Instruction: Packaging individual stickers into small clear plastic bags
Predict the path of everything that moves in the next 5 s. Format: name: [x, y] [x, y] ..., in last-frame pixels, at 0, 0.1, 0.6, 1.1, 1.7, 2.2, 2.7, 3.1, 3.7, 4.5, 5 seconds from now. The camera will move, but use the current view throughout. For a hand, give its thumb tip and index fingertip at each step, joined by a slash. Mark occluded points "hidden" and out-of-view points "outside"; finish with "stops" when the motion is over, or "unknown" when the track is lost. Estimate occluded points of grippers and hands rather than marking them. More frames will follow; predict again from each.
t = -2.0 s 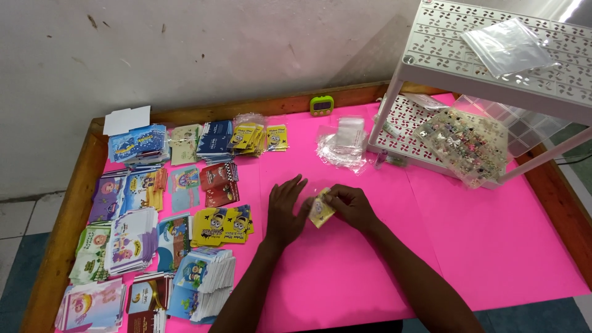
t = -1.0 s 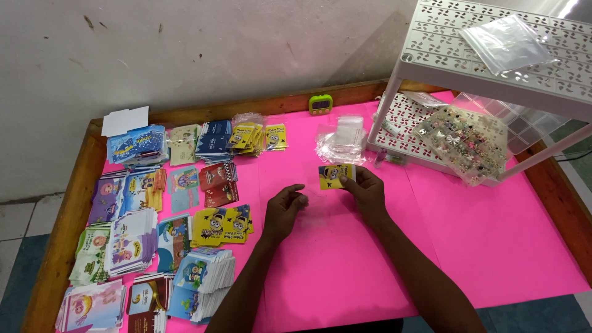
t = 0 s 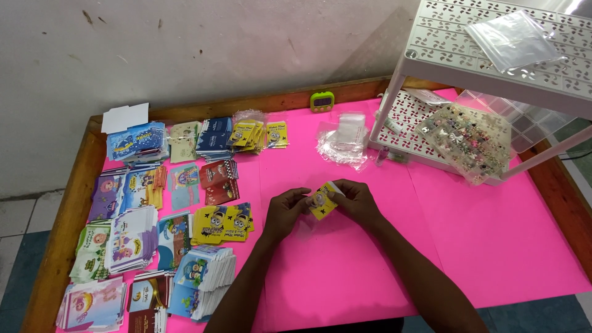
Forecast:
yellow cartoon card envelope: [323, 201] [321, 202] [317, 200] [312, 207] [316, 203] [314, 204] [316, 201] [309, 183] [282, 137] stops
small clear plastic bag: [314, 214] [314, 214] [315, 203] [312, 208] [316, 203] [314, 204] [316, 200] [309, 182] [282, 135] stops
left hand: [311, 200]/[310, 192] [310, 199]/[310, 191] [308, 195]/[307, 185] [311, 201]/[309, 196] [309, 200]/[309, 196] [308, 199]/[307, 195] [308, 198]/[309, 193] [296, 198]/[301, 194] [283, 151]/[282, 141] [299, 161]/[288, 144] [259, 217]/[241, 212]
right hand: [329, 195]/[325, 192] [328, 197]/[323, 193] [331, 193]/[328, 184] [324, 199]/[321, 195] [326, 198]/[324, 190] [324, 200]/[321, 190] [325, 196]/[326, 178] [331, 187]/[341, 163] [331, 191]/[336, 169] [332, 190]/[332, 177] [331, 188]/[331, 175]

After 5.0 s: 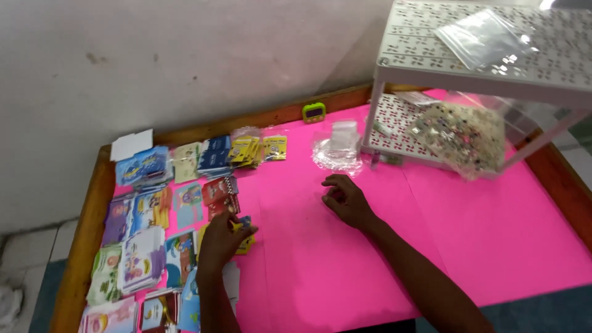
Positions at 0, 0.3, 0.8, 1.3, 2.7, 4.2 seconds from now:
yellow cartoon card envelope: [231, 238] [232, 233] [255, 207] [305, 204] [303, 207] [301, 209]
small white glue bottle: [375, 161] [375, 161] [375, 161] [375, 161] [329, 190] [321, 204]
left hand: [255, 229]/[238, 225] [240, 232]/[237, 232] [250, 208]/[247, 199] [290, 206]/[283, 192] [300, 217]/[303, 207] [299, 220]/[301, 209]
right hand: [323, 197]/[322, 184] [324, 200]/[323, 187] [320, 205]/[321, 184] [318, 206]/[320, 189] [319, 196]/[321, 187] [314, 216]/[316, 204]

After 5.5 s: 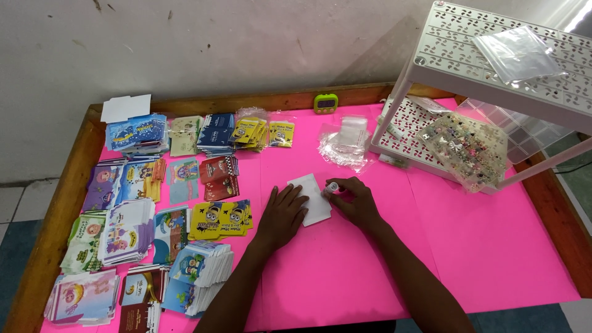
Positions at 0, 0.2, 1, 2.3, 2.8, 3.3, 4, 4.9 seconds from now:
small white glue bottle: [332, 188] [329, 193] [369, 170] [382, 161] stops
right hand: [327, 195]/[327, 182] [326, 202]/[328, 191] [359, 174]/[367, 166] [337, 192]/[340, 185] [328, 201]/[322, 196] [325, 203]/[321, 197] [325, 207]/[321, 194] [323, 210]/[323, 200]

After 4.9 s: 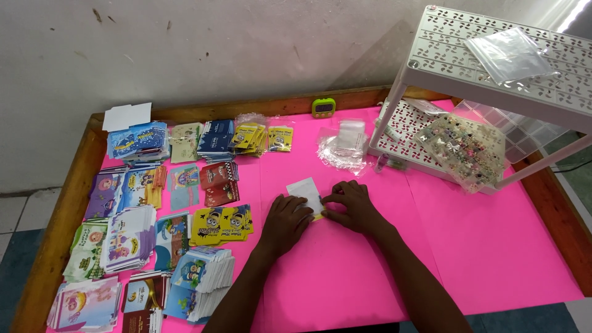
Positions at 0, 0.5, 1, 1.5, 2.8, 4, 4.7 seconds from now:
yellow cartoon card envelope: [304, 201] [304, 200] [305, 202] [309, 209] [310, 212] [310, 214] [313, 206]
left hand: [311, 217]/[312, 211] [311, 217]/[311, 211] [297, 202]/[290, 186] [303, 210]/[300, 199] [306, 218]/[307, 207] [306, 218]/[299, 207] [305, 212]/[306, 201]

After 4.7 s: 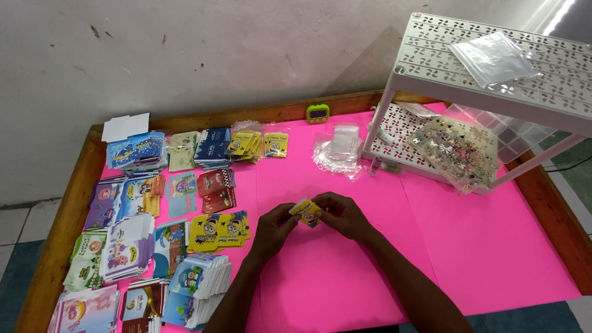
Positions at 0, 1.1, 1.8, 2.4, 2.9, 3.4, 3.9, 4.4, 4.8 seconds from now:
yellow cartoon card envelope: [306, 212] [339, 183] [346, 175] [322, 199] [320, 201] [318, 204] [327, 215] [322, 203] [342, 178]
small clear plastic bag: hidden hidden [319, 163] [319, 209] [317, 211] [312, 202] [318, 217] [316, 213] [315, 220]
left hand: [298, 218]/[299, 206] [321, 157]/[318, 156] [314, 181]/[315, 176] [311, 204]/[314, 204] [313, 205]/[313, 205] [304, 202]/[303, 202] [314, 212]/[312, 203] [315, 213]/[312, 211] [313, 214]/[310, 212]
right hand: [314, 214]/[309, 203] [346, 186]/[342, 180] [345, 181]/[347, 171] [327, 197]/[327, 200] [326, 198]/[324, 202] [321, 207]/[319, 205] [330, 207]/[327, 214] [324, 202]/[322, 204] [346, 184]/[360, 162]

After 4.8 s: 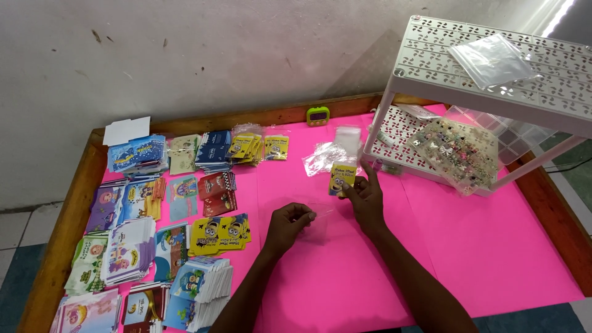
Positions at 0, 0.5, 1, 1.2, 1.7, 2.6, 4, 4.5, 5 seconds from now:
yellow cartoon card envelope: [342, 179] [335, 186] [330, 191] [330, 196] [332, 202] [331, 208] [310, 216] [310, 218] [314, 208]
small clear plastic bag: [315, 222] [319, 223] [315, 226] [316, 226] [318, 224] [318, 217] [310, 214] [311, 217] [314, 206]
left hand: [313, 216]/[311, 213] [316, 218]/[314, 214] [316, 217]/[314, 213] [315, 216]/[314, 213] [315, 216]/[316, 215] [312, 214]/[314, 210] [306, 208]/[306, 207] [307, 213]/[308, 208] [311, 211]/[297, 194]
right hand: [346, 185]/[361, 163] [339, 191]/[348, 184] [334, 195]/[347, 182] [333, 197]/[343, 181] [338, 197]/[343, 187] [333, 207]/[331, 190] [322, 217]/[318, 204] [323, 215]/[321, 209] [329, 203]/[329, 187]

